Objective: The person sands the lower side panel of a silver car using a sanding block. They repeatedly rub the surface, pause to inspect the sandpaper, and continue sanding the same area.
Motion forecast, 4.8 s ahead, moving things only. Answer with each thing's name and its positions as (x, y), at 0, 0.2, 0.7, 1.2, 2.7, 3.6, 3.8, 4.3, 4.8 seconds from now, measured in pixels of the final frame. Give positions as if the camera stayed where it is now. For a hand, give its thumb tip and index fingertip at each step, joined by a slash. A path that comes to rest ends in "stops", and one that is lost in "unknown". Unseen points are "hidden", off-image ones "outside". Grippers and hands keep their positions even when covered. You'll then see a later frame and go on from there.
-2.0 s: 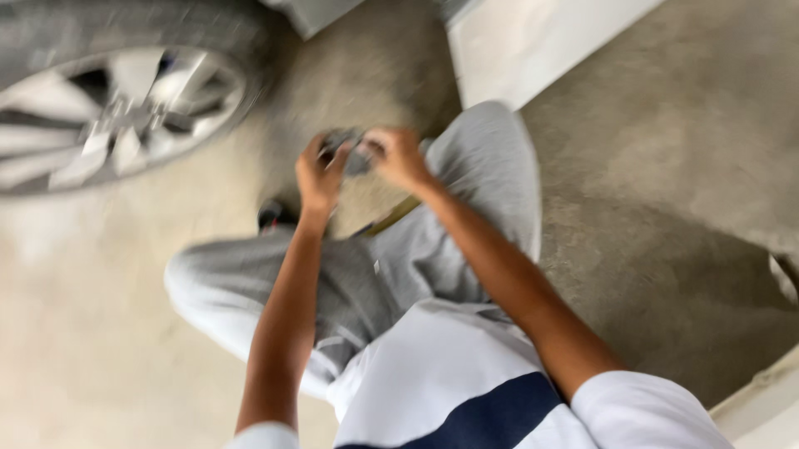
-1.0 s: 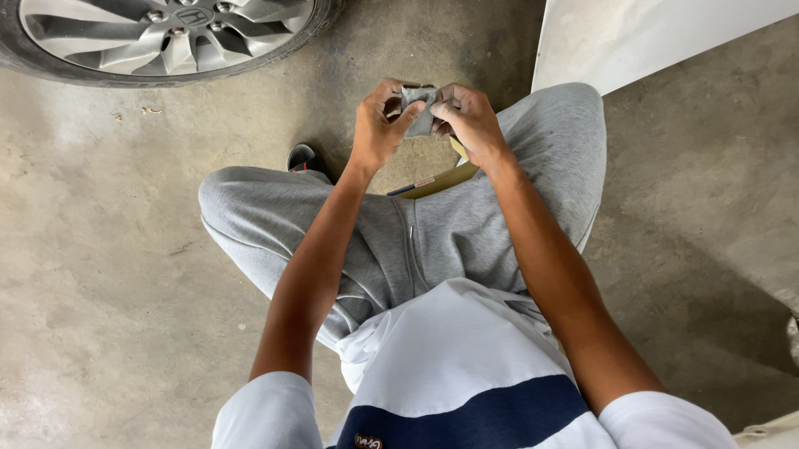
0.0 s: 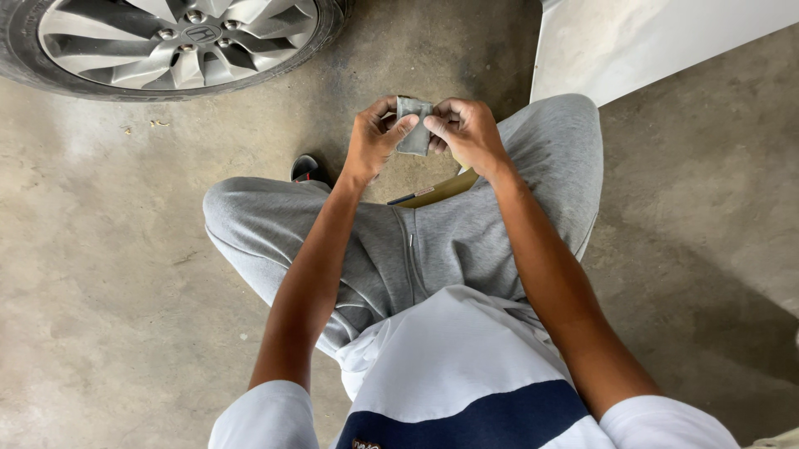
gray sanding block with sandpaper: (415, 126) (415, 125) (417, 123) (421, 123) (419, 123) (412, 132) (411, 134) (407, 124) (430, 95)
left hand: (416, 119)/(415, 107) (417, 118)/(417, 106) (416, 115)/(416, 104) (416, 141)/(419, 91) (407, 142)/(417, 103) (401, 131)/(407, 111) (396, 124)/(405, 110) (390, 96)/(409, 110) (414, 48)/(419, 47)
right hand: (426, 121)/(427, 122) (424, 120)/(427, 123) (425, 117)/(428, 115) (431, 109)/(427, 105) (427, 112)/(426, 102) (416, 125)/(420, 113) (415, 126)/(419, 113) (420, 115)/(419, 109) (447, 78)/(432, 84)

